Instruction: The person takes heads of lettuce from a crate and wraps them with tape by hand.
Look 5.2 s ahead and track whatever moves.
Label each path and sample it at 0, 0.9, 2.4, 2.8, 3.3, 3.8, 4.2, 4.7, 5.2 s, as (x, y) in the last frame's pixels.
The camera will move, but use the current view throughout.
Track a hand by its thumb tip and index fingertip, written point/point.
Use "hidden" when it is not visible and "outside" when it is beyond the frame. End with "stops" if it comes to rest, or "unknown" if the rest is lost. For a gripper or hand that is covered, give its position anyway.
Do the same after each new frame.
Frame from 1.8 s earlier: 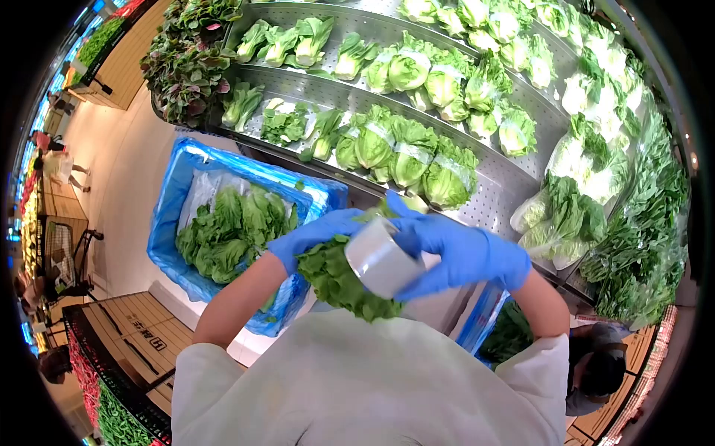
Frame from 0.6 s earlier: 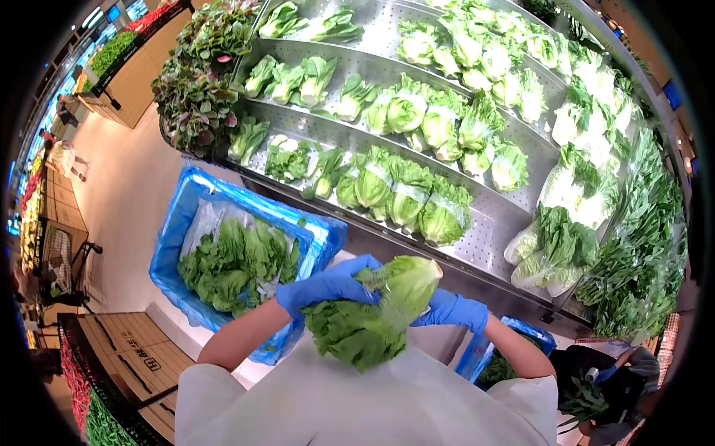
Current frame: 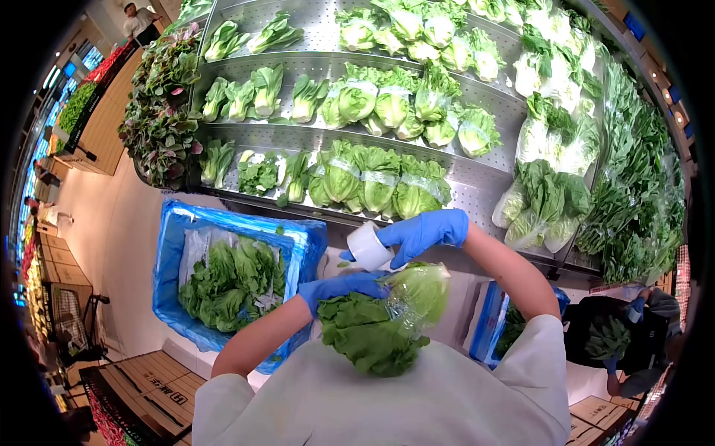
roll of clear tape: (369, 245) (400, 260) (406, 262) (403, 246) (408, 248) (501, 216) (510, 185) (514, 208) (518, 226)
green leafy lettuce: (385, 316) (341, 268) (344, 286) (326, 283) (367, 263) (407, 242) (437, 226) (508, 102) (473, 120)
left hand: (384, 295)/(399, 282) (314, 246)/(332, 235) (335, 271)/(340, 254) (328, 263)/(340, 250) unknown
right hand: (390, 275)/(357, 257) (407, 279)/(409, 255) (398, 279)/(399, 264) (412, 243)/(406, 236) (402, 247)/(396, 242) (514, 198)/(497, 198) (525, 175)/(503, 170) (528, 203)/(516, 197) (531, 224)/(521, 217)

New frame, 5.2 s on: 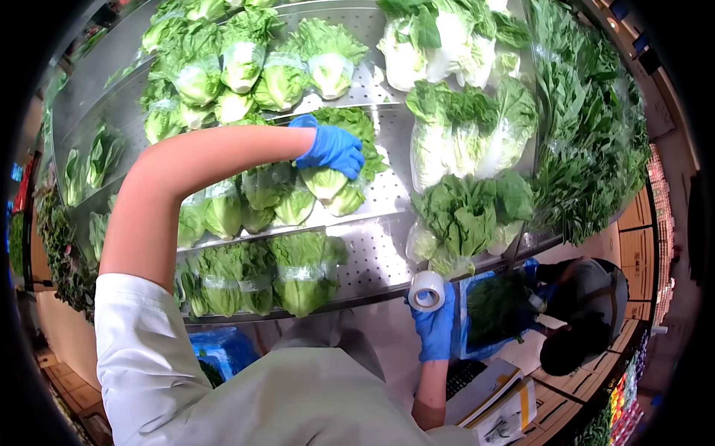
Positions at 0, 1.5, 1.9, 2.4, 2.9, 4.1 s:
roll of clear tape: (427, 292) hidden hidden hidden hidden (203, 413)
green leafy lettuce: (333, 165) (322, 149) stops
left hand: (332, 166)/(358, 178) (244, 426)/(222, 399) (245, 434)/(214, 414) outside/(280, 443) (243, 437)/(250, 426) (203, 423)/(200, 416)
right hand: (445, 286)/(430, 277) (244, 426)/(195, 394) (214, 430)/(182, 377) (182, 371)/(175, 348) (220, 396)/(222, 390) (209, 416)/(208, 410)

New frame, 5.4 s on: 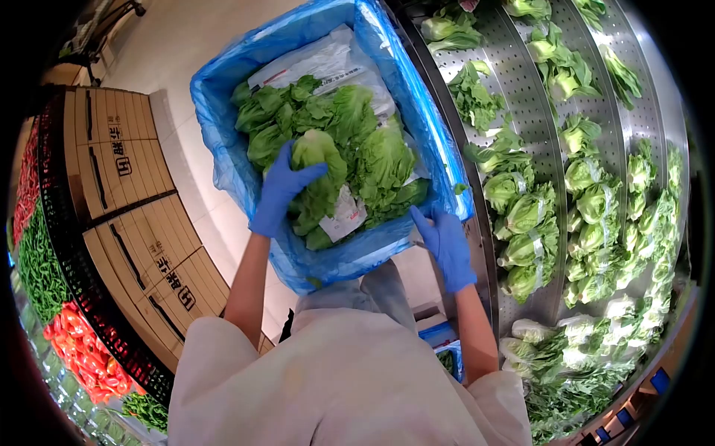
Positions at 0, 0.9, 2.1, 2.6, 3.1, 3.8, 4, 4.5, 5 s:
roll of clear tape: hidden hidden (461, 224) (425, 168) (417, 183) (416, 182) (426, 194) (431, 198) (424, 183)
bunch of two lettuce heads: (317, 173) (381, 165) (332, 220) (390, 269) (402, 255) (418, 283) (424, 289) (418, 279) (423, 281)
left hand: (321, 168)/(296, 142) (363, 195)/(376, 154) (289, 190)/(311, 177) (344, 303)/(406, 190) (364, 280)/(399, 186) (341, 305)/(407, 202) (359, 298)/(424, 206) (362, 292)/(404, 228) (365, 288)/(407, 225)
right hand: (413, 224)/(421, 219) (406, 189)/(415, 177) (466, 193)/(446, 177) (446, 182)/(455, 139) (458, 171)/(440, 158) (457, 207)/(462, 163) (438, 220)/(433, 183) (430, 187)/(427, 176) (429, 217)/(430, 174)

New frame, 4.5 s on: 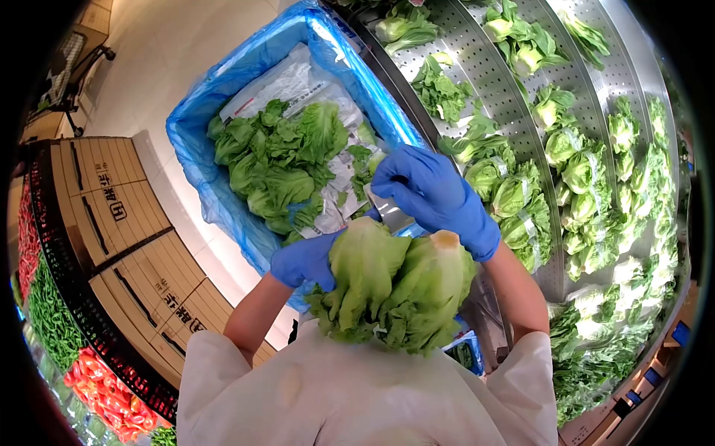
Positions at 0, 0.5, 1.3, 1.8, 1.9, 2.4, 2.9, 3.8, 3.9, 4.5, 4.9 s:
roll of clear tape: (390, 205) (385, 191) (401, 277) (393, 268) (391, 271) (388, 221) (420, 244) (433, 248) (434, 248) (426, 253) (461, 321)
bunch of two lettuce heads: (391, 284) (398, 284) (383, 243) (397, 220) (392, 221) (355, 185) (363, 209) (442, 329) (439, 337) (432, 340) (406, 319)
left hand: (343, 303)/(379, 235) (346, 299)/(382, 231) (380, 254)/(397, 194) (377, 224)/(385, 163) (377, 251)/(384, 163) (359, 212)/(335, 149) (356, 214)/(349, 159) (433, 315)/(456, 273) (436, 328)/(454, 293) (447, 325)/(448, 290) (420, 281)/(428, 257)
right hand: (387, 195)/(382, 185) (396, 223)/(390, 180) (391, 304)/(402, 269) (378, 288)/(393, 273) (375, 293)/(391, 279) (378, 244)/(395, 207) (410, 277)/(431, 242) (477, 283)/(457, 251) (459, 273)/(440, 245) (463, 265)/(431, 233) (472, 359)/(443, 323)

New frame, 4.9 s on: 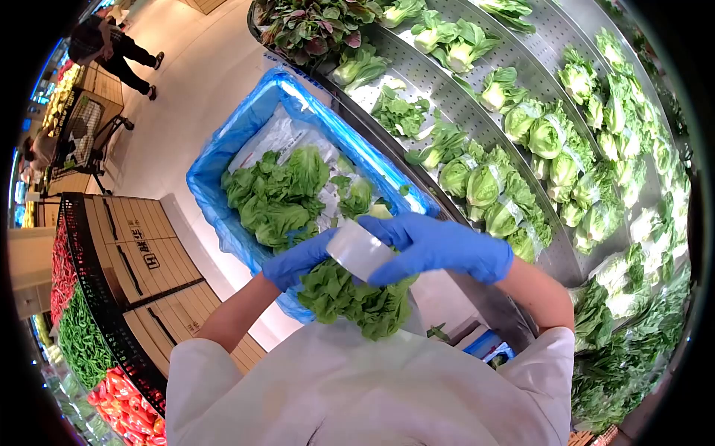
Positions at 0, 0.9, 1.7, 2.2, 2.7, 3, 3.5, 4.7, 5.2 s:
roll of clear tape: (360, 252) (408, 237) (394, 215) (389, 240) (440, 296) (445, 296) (407, 231) (447, 318) (422, 252)
bunch of two lettuce heads: (360, 290) (401, 304) (390, 307) (384, 308) (377, 268) (390, 278) (414, 316) (378, 277) (419, 331)
left hand: (358, 249)/(375, 236) (389, 273)/(411, 262) (395, 316)/(402, 275) (400, 297)/(400, 247) (359, 245)/(378, 231) (369, 252)/(390, 233) (415, 322)/(427, 287) (351, 255)/(374, 234) (413, 297)/(425, 287)
right hand: (376, 286)/(352, 260) (435, 269)/(416, 249) (399, 240)/(377, 218) (393, 280)/(377, 258) (435, 325)/(428, 291) (443, 314)/(430, 290) (424, 272)/(405, 249) (455, 354)/(440, 325) (443, 273)/(420, 242)

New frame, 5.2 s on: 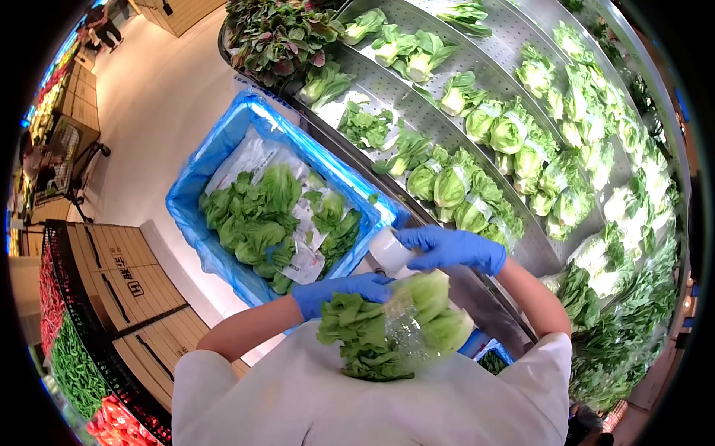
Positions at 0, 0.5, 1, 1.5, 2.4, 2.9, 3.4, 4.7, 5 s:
roll of clear tape: (391, 251) (366, 245) (432, 275) (514, 294) (585, 268) (562, 239) hidden (592, 223) (588, 231)
bunch of two lettuce heads: (397, 326) (381, 309) (376, 277) (489, 292) (509, 277) (529, 244) (540, 232) (651, 125) (636, 111)
left hand: (386, 292)/(399, 284) (387, 280)/(397, 271) (367, 254)/(383, 249) (495, 288)/(494, 269) (516, 235)/(511, 232) (533, 220)/(526, 215) (544, 212)/(538, 205) (639, 109)/(653, 131) (626, 95)/(640, 113)
right hand: (412, 268)/(389, 242) (358, 243)/(358, 248) (424, 299)/(420, 282) (511, 303)/(509, 291) (588, 271)/(583, 258) (563, 238)/(553, 234) (531, 248)/(526, 237) (599, 226)/(592, 213) (595, 232)/(587, 220)

